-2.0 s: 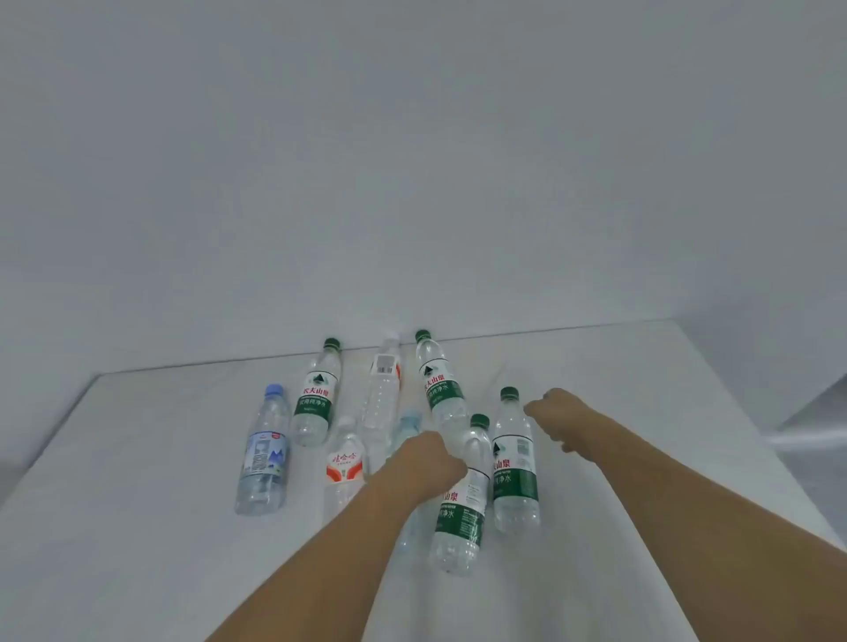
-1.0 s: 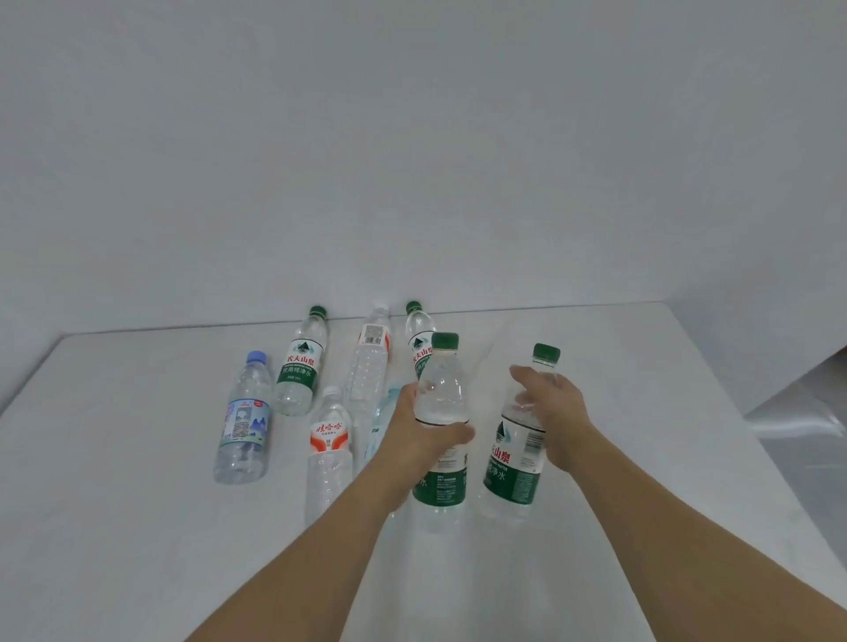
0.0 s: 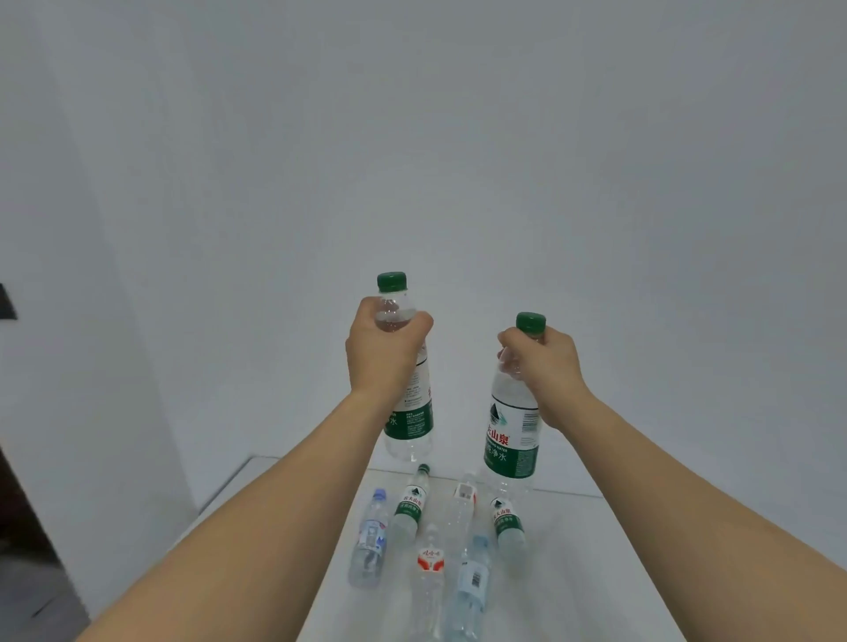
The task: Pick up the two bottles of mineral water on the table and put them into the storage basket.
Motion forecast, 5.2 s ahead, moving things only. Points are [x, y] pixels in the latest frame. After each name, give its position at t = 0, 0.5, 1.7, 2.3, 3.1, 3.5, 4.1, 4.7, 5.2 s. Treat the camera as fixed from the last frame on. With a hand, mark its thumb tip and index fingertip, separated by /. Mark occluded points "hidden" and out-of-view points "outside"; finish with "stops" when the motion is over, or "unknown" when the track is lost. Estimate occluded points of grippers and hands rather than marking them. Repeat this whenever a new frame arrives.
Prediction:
green-label water bottle: [404, 371] [33, 408] outside outside outside outside outside outside outside
green-label water bottle: [516, 408] [235, 421] outside outside outside outside outside outside outside
left hand: [422, 319]/[405, 311] [89, 329]/[72, 336] outside outside outside outside outside outside outside
right hand: [503, 338]/[501, 347] [226, 341]/[231, 350] outside outside outside outside outside outside outside

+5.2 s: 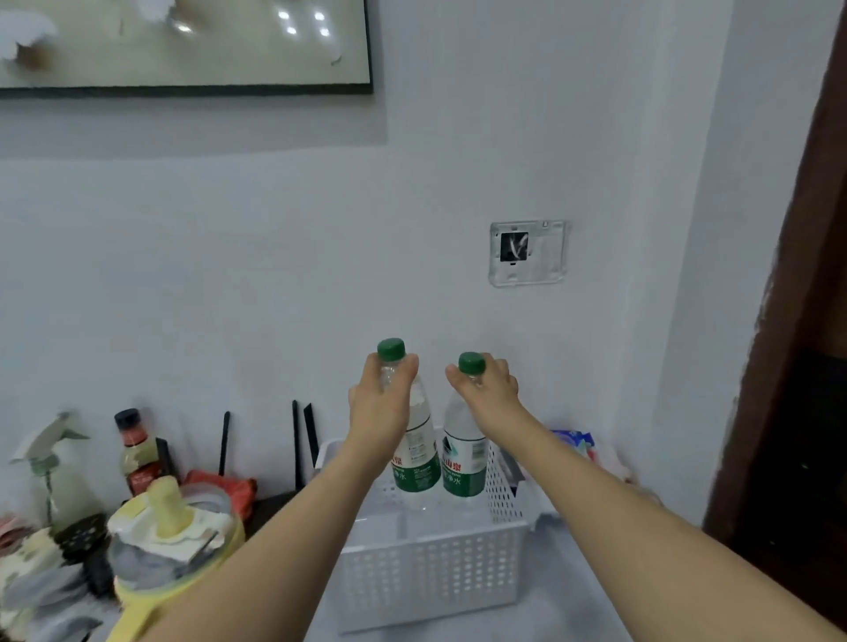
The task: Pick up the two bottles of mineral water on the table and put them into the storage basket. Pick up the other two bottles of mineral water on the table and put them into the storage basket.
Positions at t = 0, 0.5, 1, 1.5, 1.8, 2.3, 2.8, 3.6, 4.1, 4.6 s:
green-label water bottle: [409, 428] [431, 454] [441, 452] [443, 456] [439, 456] [424, 481] [424, 481] hidden hidden hidden
green-label water bottle: [466, 436] [469, 452] [473, 450] [474, 453] [472, 451] [467, 465] [467, 465] hidden hidden hidden
left hand: [414, 353]/[414, 352] [432, 413]/[427, 411] [450, 414]/[438, 409] [450, 422]/[436, 416] [446, 422]/[419, 405] [476, 389]/[470, 364] [815, 495]/[793, 459] unknown
right hand: [448, 364]/[460, 364] [450, 423]/[460, 416] [457, 413]/[463, 412] [460, 415]/[464, 412] [477, 401]/[486, 392] [568, 412]/[588, 383] outside unknown

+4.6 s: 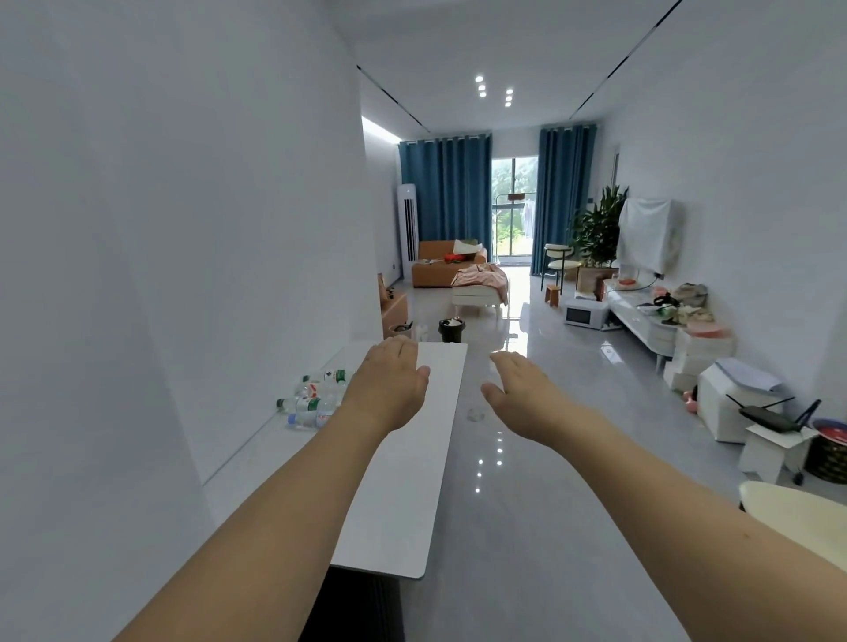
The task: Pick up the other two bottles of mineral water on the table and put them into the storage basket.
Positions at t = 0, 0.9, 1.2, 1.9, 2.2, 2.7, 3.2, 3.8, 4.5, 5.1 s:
left hand: [422, 363]/[412, 342] [471, 284]/[466, 275] [491, 274]/[486, 269] [511, 255]/[506, 247] [507, 247]/[502, 244] [483, 242]/[479, 239] [430, 246]/[420, 243] [369, 279]/[354, 279] [345, 342]/[332, 348] [349, 392]/[341, 408]
right hand: [486, 382]/[493, 356] [512, 290]/[517, 277] [529, 281]/[533, 272] [542, 259]/[546, 251] [534, 251]/[538, 245] [507, 247]/[509, 245] [450, 247]/[446, 247] [390, 271]/[377, 266] [364, 330]/[359, 334] [351, 385]/[353, 386]

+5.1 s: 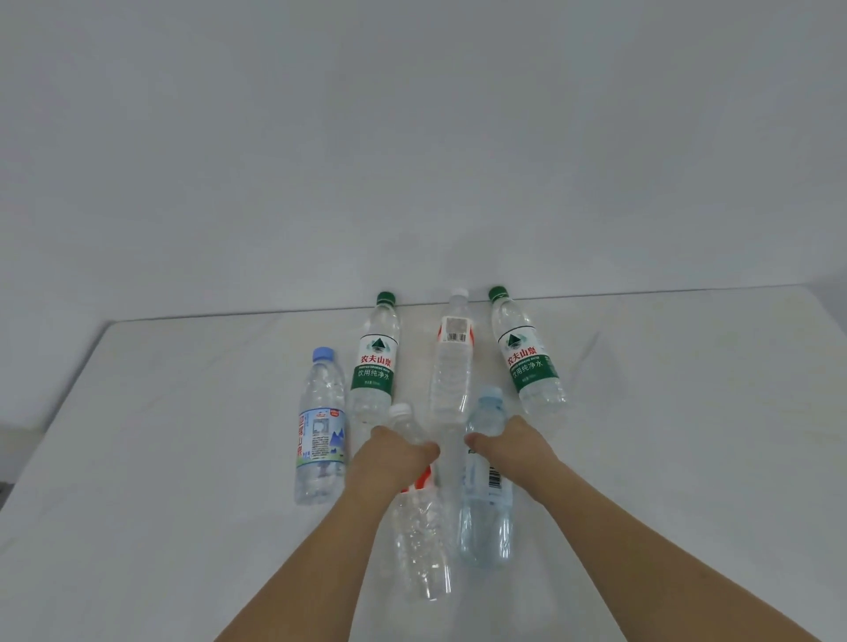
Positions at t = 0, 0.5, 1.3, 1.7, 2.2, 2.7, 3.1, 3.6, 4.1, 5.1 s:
red-label water bottle with white cap: [417, 503] [399, 524] hidden hidden hidden hidden hidden hidden hidden hidden
pale blue water bottle: [487, 477] [478, 476] outside hidden hidden hidden hidden hidden hidden hidden
left hand: [433, 448]/[392, 444] [421, 463]/[386, 451] [155, 568]/[106, 640] unknown
right hand: [465, 438]/[495, 434] [454, 436]/[491, 434] [340, 494]/[385, 494] unknown

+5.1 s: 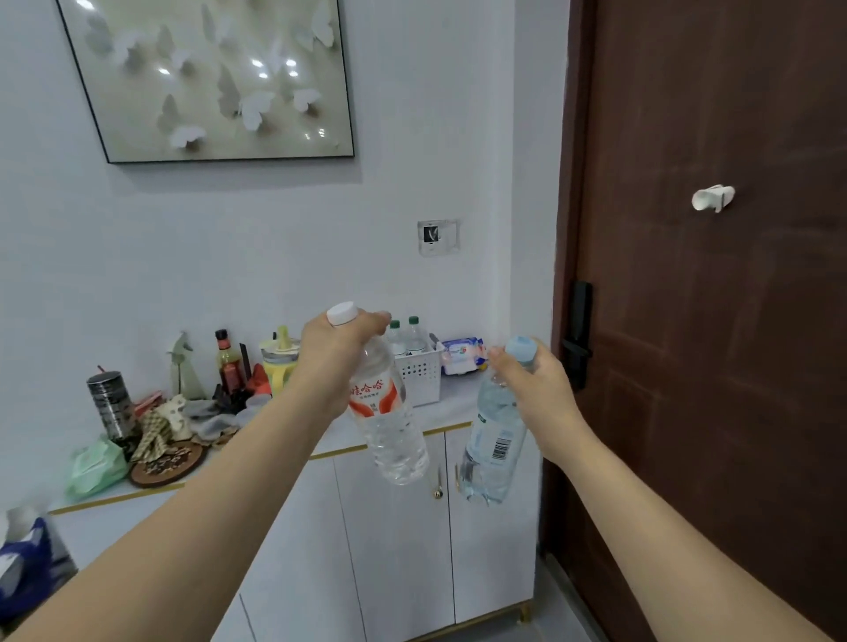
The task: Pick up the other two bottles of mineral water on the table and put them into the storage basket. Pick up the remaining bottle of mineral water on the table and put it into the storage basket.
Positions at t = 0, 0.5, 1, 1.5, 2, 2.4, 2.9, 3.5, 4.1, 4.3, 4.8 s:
red-label water bottle with white cap: [379, 396] [351, 291] [355, 283] [360, 304] [359, 334] [360, 341] [353, 343] [353, 343] hidden hidden hidden
pale blue water bottle: [498, 425] [414, 314] [390, 288] [380, 313] [378, 336] [377, 336] [368, 322] [368, 322] hidden hidden hidden
left hand: [388, 313]/[374, 322] [360, 250]/[347, 256] [355, 257]/[347, 262] [358, 288]/[353, 293] [359, 316]/[355, 331] [359, 326]/[357, 330] [353, 318]/[347, 316] [406, 300]/[402, 292] [630, 314]/[635, 296] [824, 357]/outside unknown
right hand: [489, 345]/[495, 351] [427, 281]/[427, 284] [383, 272]/[383, 271] [367, 310]/[368, 308] [373, 336]/[371, 330] [371, 335]/[371, 330] [381, 311]/[382, 297] [450, 303]/[464, 290] [687, 352]/[734, 335] outside unknown

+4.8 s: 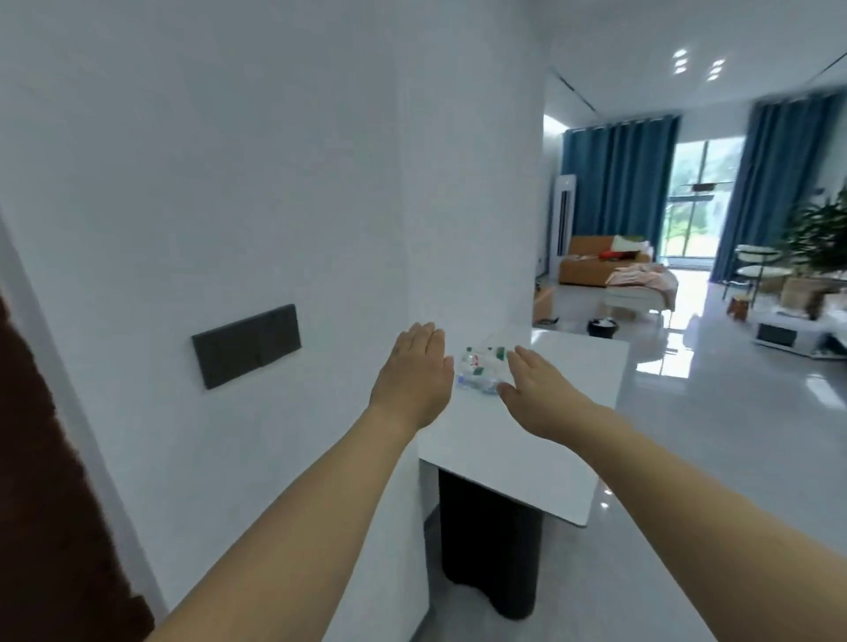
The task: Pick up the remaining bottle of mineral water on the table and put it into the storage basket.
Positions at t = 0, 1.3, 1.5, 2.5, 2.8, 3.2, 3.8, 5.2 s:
left hand: [445, 354]/[434, 323] [619, 309]/[609, 299] [626, 290]/[619, 288] [677, 264]/[670, 264] [660, 262]/[653, 261] [621, 253]/[615, 253] [532, 272]/[521, 273] [467, 373]/[466, 386]
right hand: [501, 377]/[511, 351] [671, 321]/[675, 306] [675, 300]/[680, 285] [719, 270]/[718, 261] [692, 266]/[692, 260] [642, 257]/[641, 253] [549, 271]/[540, 266] [453, 369]/[454, 370]

